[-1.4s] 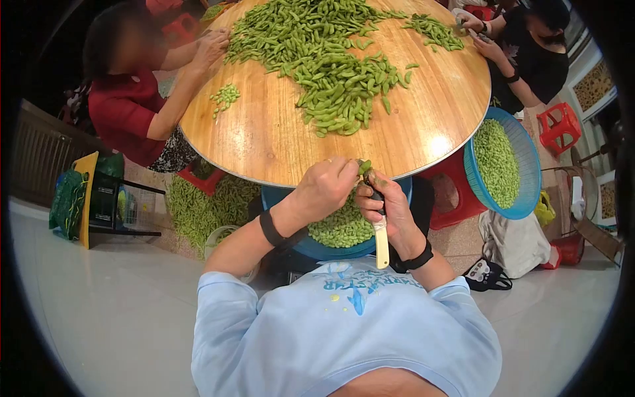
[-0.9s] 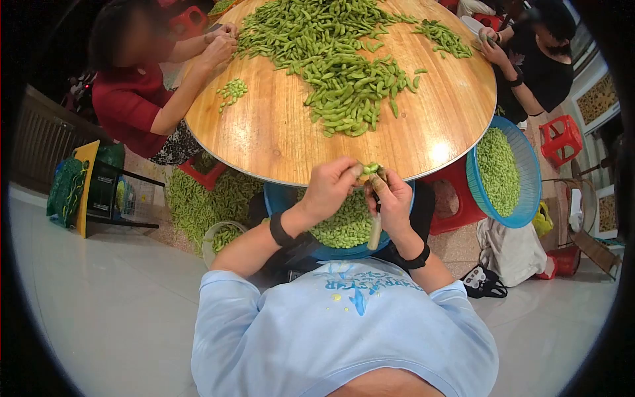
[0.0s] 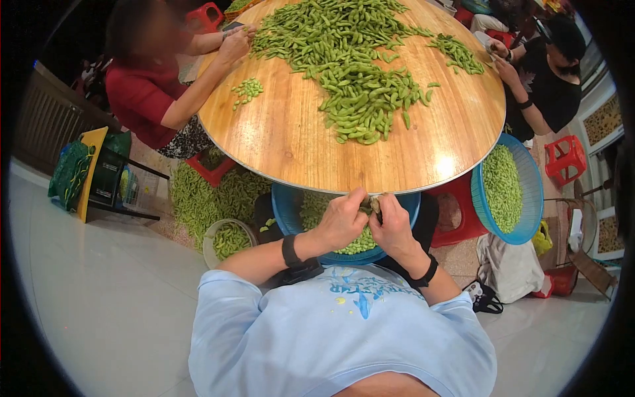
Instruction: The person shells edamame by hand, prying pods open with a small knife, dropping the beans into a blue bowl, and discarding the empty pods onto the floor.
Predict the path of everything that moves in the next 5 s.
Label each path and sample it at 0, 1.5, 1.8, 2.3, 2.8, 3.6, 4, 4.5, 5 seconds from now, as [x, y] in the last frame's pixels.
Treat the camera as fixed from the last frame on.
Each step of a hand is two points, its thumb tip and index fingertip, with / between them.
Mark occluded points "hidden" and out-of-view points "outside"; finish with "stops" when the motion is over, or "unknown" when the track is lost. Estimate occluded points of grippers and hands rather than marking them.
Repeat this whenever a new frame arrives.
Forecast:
small knife with cream and black handle: [380, 215] [374, 246] [373, 225] [380, 224] [379, 225] [375, 226] [384, 198] [376, 214] [386, 218]
green edamame pod: hidden [358, 129] [358, 151] [368, 173] [367, 176] [365, 176] [371, 185] [326, 222] hidden
left hand: [360, 210]/[362, 200] [354, 132]/[353, 124] [354, 146]/[353, 146] [361, 177]/[365, 176] [357, 180]/[359, 179] [354, 179]/[357, 180] [359, 193]/[362, 189] [313, 224]/[312, 224] [335, 128]/[338, 124]
right hand: [374, 215]/[377, 204] [372, 214]/[362, 212] [375, 189]/[364, 181] [382, 188]/[367, 181] [379, 187]/[366, 178] [376, 188]/[366, 182] [372, 194]/[382, 172] [370, 215]/[371, 203] [369, 207]/[369, 198]

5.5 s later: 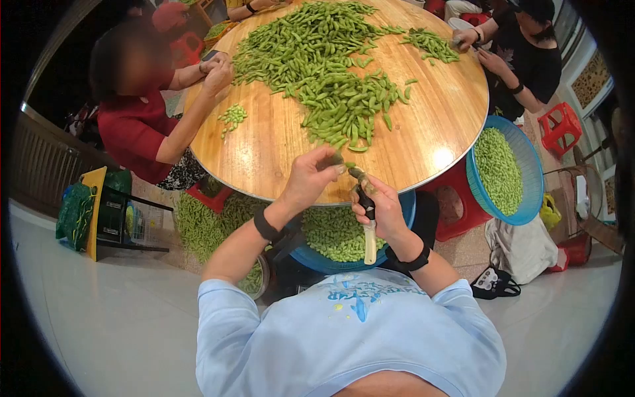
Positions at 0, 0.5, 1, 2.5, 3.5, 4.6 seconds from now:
small knife with cream and black handle: [369, 222] [368, 226] [375, 227] [368, 204] [372, 217] [373, 217]
green edamame pod: [339, 162] [352, 180] [356, 183] [348, 194] hidden hidden
green edamame pod: hidden hidden hidden hidden [337, 144] [360, 174]
left hand: [342, 169]/[340, 161] [348, 182]/[344, 177] [349, 187]/[347, 181] [340, 198]/[338, 188] [333, 156]/[330, 152] [350, 177]/[352, 173]
right hand: [367, 183]/[355, 178] [366, 191]/[351, 180] [368, 189]/[356, 185] [357, 202]/[358, 193] [355, 219]/[356, 216] [370, 185]/[357, 171]

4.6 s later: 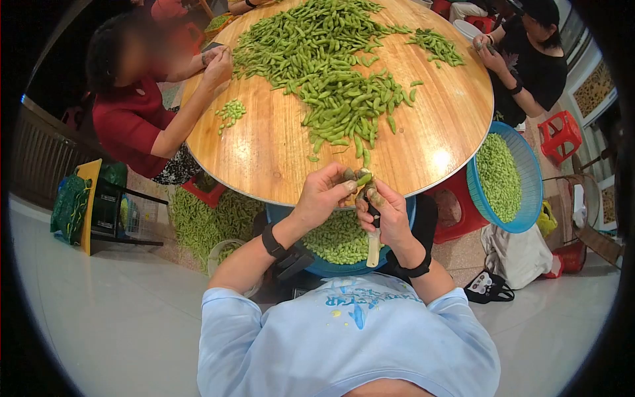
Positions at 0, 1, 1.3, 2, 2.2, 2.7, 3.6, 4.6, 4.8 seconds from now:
small knife with cream and black handle: [375, 224] [378, 237] [375, 237] [383, 219] [380, 218] [374, 224] [374, 232] [379, 241] [377, 230]
green edamame pod: [363, 180] [360, 188] [358, 184] [358, 195] [356, 194] [355, 200] hidden hidden hidden
green edamame pod: hidden hidden hidden hidden hidden hidden hidden [316, 135] [353, 170]
left hand: [353, 183]/[355, 178] [350, 192]/[349, 183] [352, 190]/[354, 189] [345, 196]/[352, 192] [343, 199]/[348, 191] [345, 207]/[347, 194] [353, 197]/[346, 159] [319, 149]/[315, 142] [346, 170]/[345, 172]
right hand: [374, 192]/[359, 176] [374, 195]/[364, 192] [374, 194]/[362, 195] [368, 196]/[369, 189] [364, 204]/[368, 196] [357, 214]/[359, 199] [359, 233]/[362, 226] [374, 208]/[363, 197] [377, 192]/[367, 176]

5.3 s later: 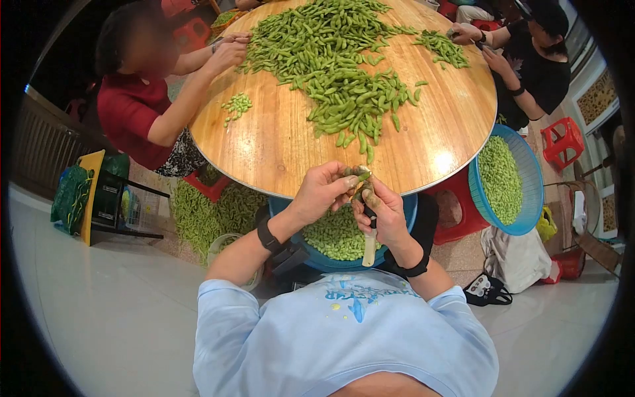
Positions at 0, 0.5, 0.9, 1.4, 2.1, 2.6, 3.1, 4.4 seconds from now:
small knife with cream and black handle: [371, 225] [377, 231] [373, 237] [368, 223] [379, 217] [379, 217] [372, 251] [373, 228]
green edamame pod: [361, 178] [360, 186] [354, 191] [361, 189] [366, 204] [369, 210] [346, 224] hidden
left hand: [354, 178]/[354, 182] [347, 179]/[351, 182] [344, 199]/[344, 191] [357, 193]/[359, 194] [361, 209]/[372, 204] [365, 214]/[374, 209] [340, 240]/[340, 225] [355, 187]/[357, 186]
right hand: [368, 193]/[356, 176] [369, 192]/[357, 184] [364, 196]/[353, 185] [365, 198]/[357, 186] [369, 213]/[368, 198] [374, 222]/[372, 208] [359, 220]/[355, 220] [370, 196]/[359, 179]

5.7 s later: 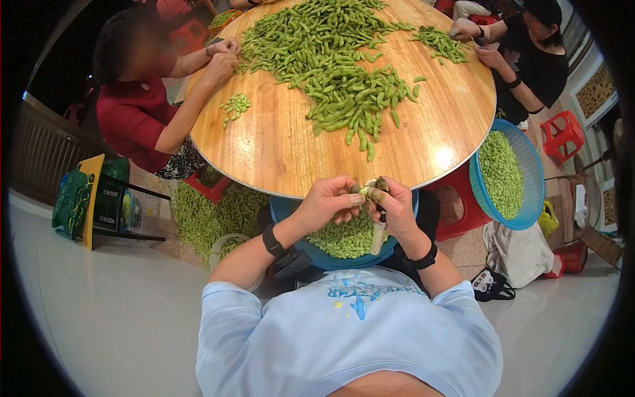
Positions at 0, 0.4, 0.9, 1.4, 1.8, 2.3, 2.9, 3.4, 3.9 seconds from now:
small knife with cream and black handle: [380, 220] [379, 225] [383, 222] [390, 208] [386, 218] [385, 226] [367, 245] [375, 249] [377, 223]
green edamame pod: [365, 191] [364, 193] [366, 202] [370, 204] [366, 207] [365, 214] [331, 216] hidden hidden
green edamame pod: hidden hidden hidden hidden hidden hidden hidden [351, 131] [361, 175]
left hand: [359, 199]/[360, 196] [365, 200]/[361, 199] [363, 198]/[366, 201] [361, 208]/[367, 194] [362, 216]/[362, 197] [361, 212]/[361, 194] [323, 230]/[325, 217] [349, 138]/[345, 134] [353, 174]/[355, 175]
right hand: [372, 191]/[369, 194] [368, 192]/[367, 196] [377, 197]/[375, 198] [377, 206]/[379, 199] [368, 210]/[368, 203] [369, 213]/[367, 208] [353, 216]/[347, 216] [367, 215]/[357, 217] [376, 188]/[365, 173]

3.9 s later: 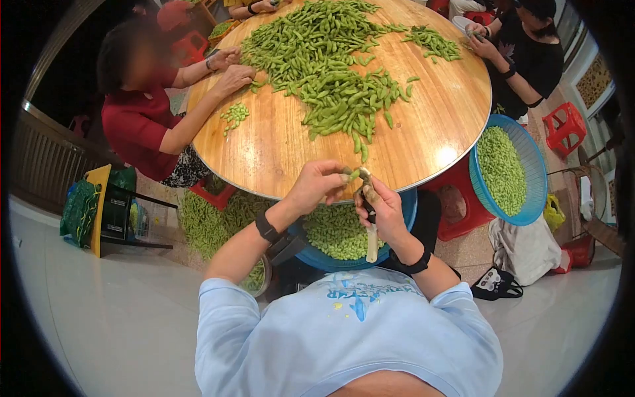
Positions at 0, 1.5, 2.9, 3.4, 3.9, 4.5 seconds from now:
small knife with cream and black handle: [371, 222] [368, 237] [362, 211] [371, 210] [379, 242] [381, 213]
green edamame pod: [353, 176] [348, 195] [343, 199] [352, 203] hidden hidden
left hand: [346, 175]/[348, 176] [342, 202]/[342, 193] [338, 206]/[337, 194] [347, 208]/[347, 197] [335, 162]/[350, 152] [358, 164]/[358, 162]
right hand: [368, 188]/[357, 174] [360, 199]/[351, 197] [355, 212]/[353, 198] [360, 212]/[362, 204] [364, 211]/[358, 219] [383, 179]/[372, 169]

